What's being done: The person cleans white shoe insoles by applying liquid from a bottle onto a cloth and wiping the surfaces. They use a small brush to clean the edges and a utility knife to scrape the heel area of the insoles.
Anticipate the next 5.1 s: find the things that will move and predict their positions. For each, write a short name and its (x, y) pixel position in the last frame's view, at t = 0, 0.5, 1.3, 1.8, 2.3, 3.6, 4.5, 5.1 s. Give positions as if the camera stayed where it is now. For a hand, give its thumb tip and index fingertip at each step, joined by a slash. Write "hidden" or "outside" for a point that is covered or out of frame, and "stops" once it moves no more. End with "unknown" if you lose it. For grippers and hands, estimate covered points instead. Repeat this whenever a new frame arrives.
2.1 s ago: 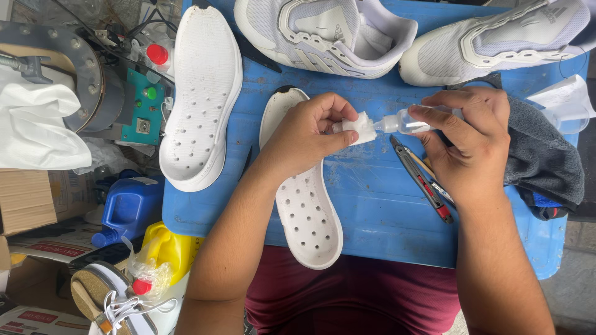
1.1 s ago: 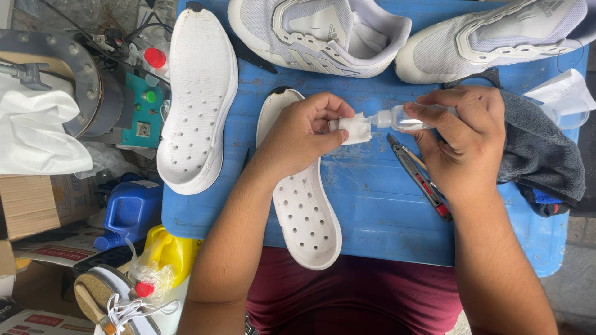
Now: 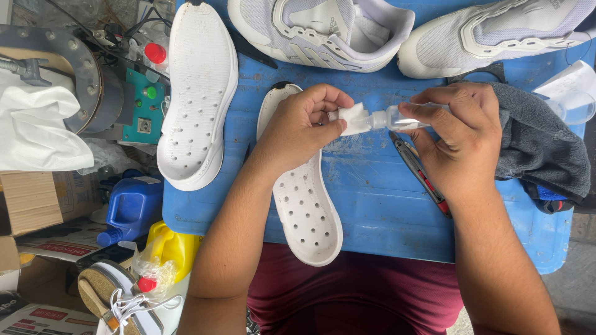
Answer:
small clear squeeze bottle: (402, 117) (413, 114) (408, 109) (410, 114) (410, 114) (416, 101) stops
small folded white cloth: (354, 120) (351, 116) (354, 120) (350, 115) (349, 112) (342, 114) (370, 129) (376, 137)
left hand: (348, 124)/(352, 105) (344, 120)/(347, 100) (345, 123)/(351, 103) (343, 118)/(347, 98) (341, 117)/(345, 99) (334, 114)/(330, 102) (274, 151)/(316, 136) (271, 187)/(296, 129)
right hand: (405, 122)/(405, 112) (424, 119)/(417, 112) (410, 117)/(414, 107) (414, 123)/(417, 112) (412, 121)/(415, 112) (412, 125)/(456, 95) (388, 134)/(381, 133) (402, 141)/(394, 136)

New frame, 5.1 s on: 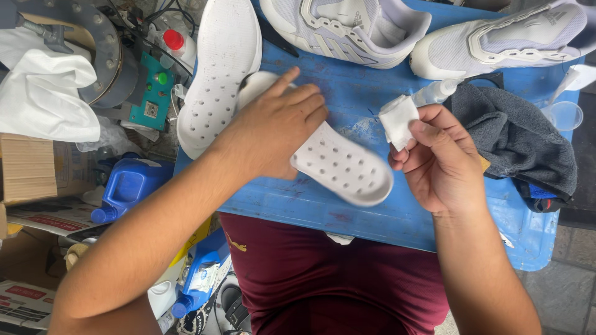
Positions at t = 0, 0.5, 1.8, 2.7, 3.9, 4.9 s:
small folded white cloth: (399, 121) (368, 117) hidden hidden hidden hidden
white perforated shoe sole: (315, 147) (308, 157) (312, 168) (331, 166) (340, 168) (340, 165)
left hand: (291, 164)/(322, 111) (326, 187)/(290, 142) (361, 93)/(365, 83) (348, 85)/(352, 79) (336, 68)/(336, 83) (337, 67)/(334, 81)
right hand: (422, 126)/(415, 121) (369, 126)/(376, 116) (320, 149)/(319, 137) (323, 142)/(321, 130) (326, 142)/(328, 132) (334, 158)/(335, 152)

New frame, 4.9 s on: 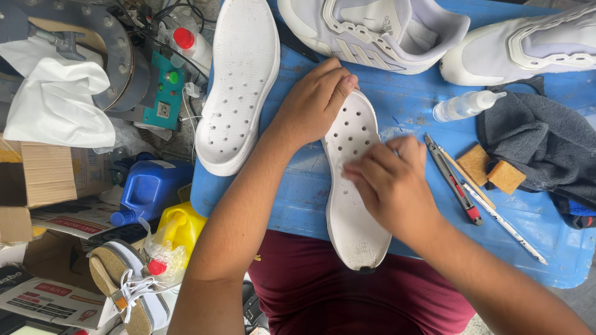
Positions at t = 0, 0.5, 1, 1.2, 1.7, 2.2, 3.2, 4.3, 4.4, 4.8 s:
white perforated shoe sole: (354, 180) (353, 178) (355, 180) (355, 179) (359, 179) (357, 180) (361, 182) (380, 191) stops
left hand: (353, 78)/(349, 90) (350, 76)/(346, 89) (352, 76)/(345, 91) (353, 77)/(345, 89) (353, 77)/(346, 90) (351, 78)/(345, 88) (352, 81)/(344, 94) (327, 193)/(346, 124) (330, 194)/(347, 122) (326, 193)/(341, 127)
right hand: (349, 175)/(350, 169) (350, 186)/(345, 178) (347, 183)/(344, 175) (346, 158)/(344, 153) (354, 153)/(350, 149) (339, 133)/(340, 128) (335, 140)/(334, 131) (337, 182)/(337, 172) (321, 166)/(323, 157) (318, 157)/(316, 146)

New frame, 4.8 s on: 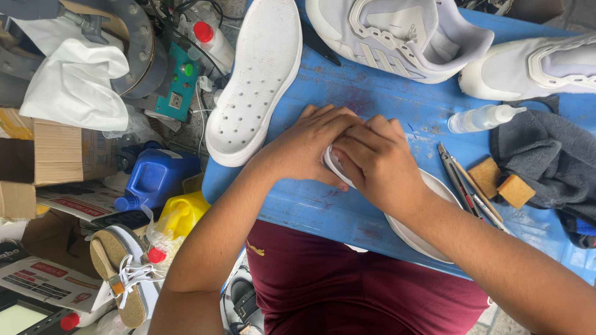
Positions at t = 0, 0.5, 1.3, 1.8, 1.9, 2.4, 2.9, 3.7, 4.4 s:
white perforated shoe sole: (397, 194) (400, 196) (398, 191) (400, 189) stops
right hand: (338, 157)/(337, 146) (340, 167)/(345, 160) (375, 196)/(374, 185) (363, 189)/(364, 182) (386, 202)/(380, 193) (338, 156)/(339, 151) (357, 159)/(342, 143) (356, 151)/(349, 136) (405, 200)/(402, 189)

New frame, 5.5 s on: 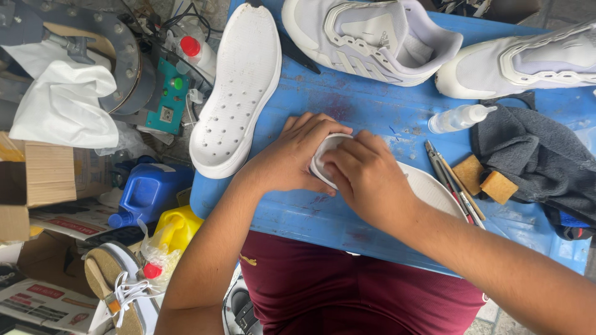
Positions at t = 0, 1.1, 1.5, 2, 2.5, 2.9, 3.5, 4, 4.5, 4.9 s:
right hand: (330, 170)/(327, 160) (393, 203)/(388, 192) (377, 169)/(371, 153) (363, 161)/(360, 150) (365, 202)/(358, 193) (329, 179)/(329, 170) (360, 198)/(357, 188) (400, 217)/(384, 202) (333, 184)/(327, 173) (364, 191)/(363, 184)

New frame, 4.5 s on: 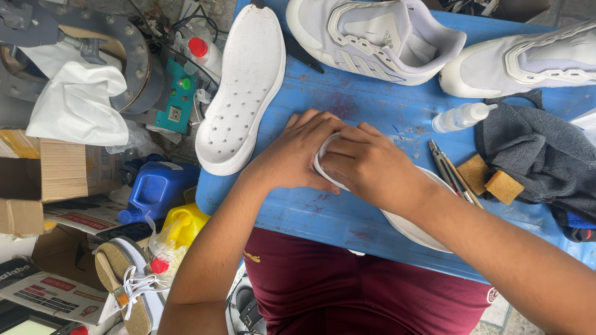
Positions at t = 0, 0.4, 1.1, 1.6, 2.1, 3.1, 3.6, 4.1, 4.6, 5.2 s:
white perforated shoe sole: (389, 190) (388, 189) (387, 187) (389, 187) (388, 187) (392, 185) (387, 182) (386, 186) (387, 182) (387, 175)
right hand: (334, 184)/(328, 173) (366, 191)/(364, 184) (399, 211)/(380, 199) (332, 173)/(328, 165) (359, 182)/(350, 171) (358, 191)/(347, 178) (374, 161)/(375, 153) (380, 171)/(378, 159) (390, 202)/(373, 189) (406, 172)/(404, 158)

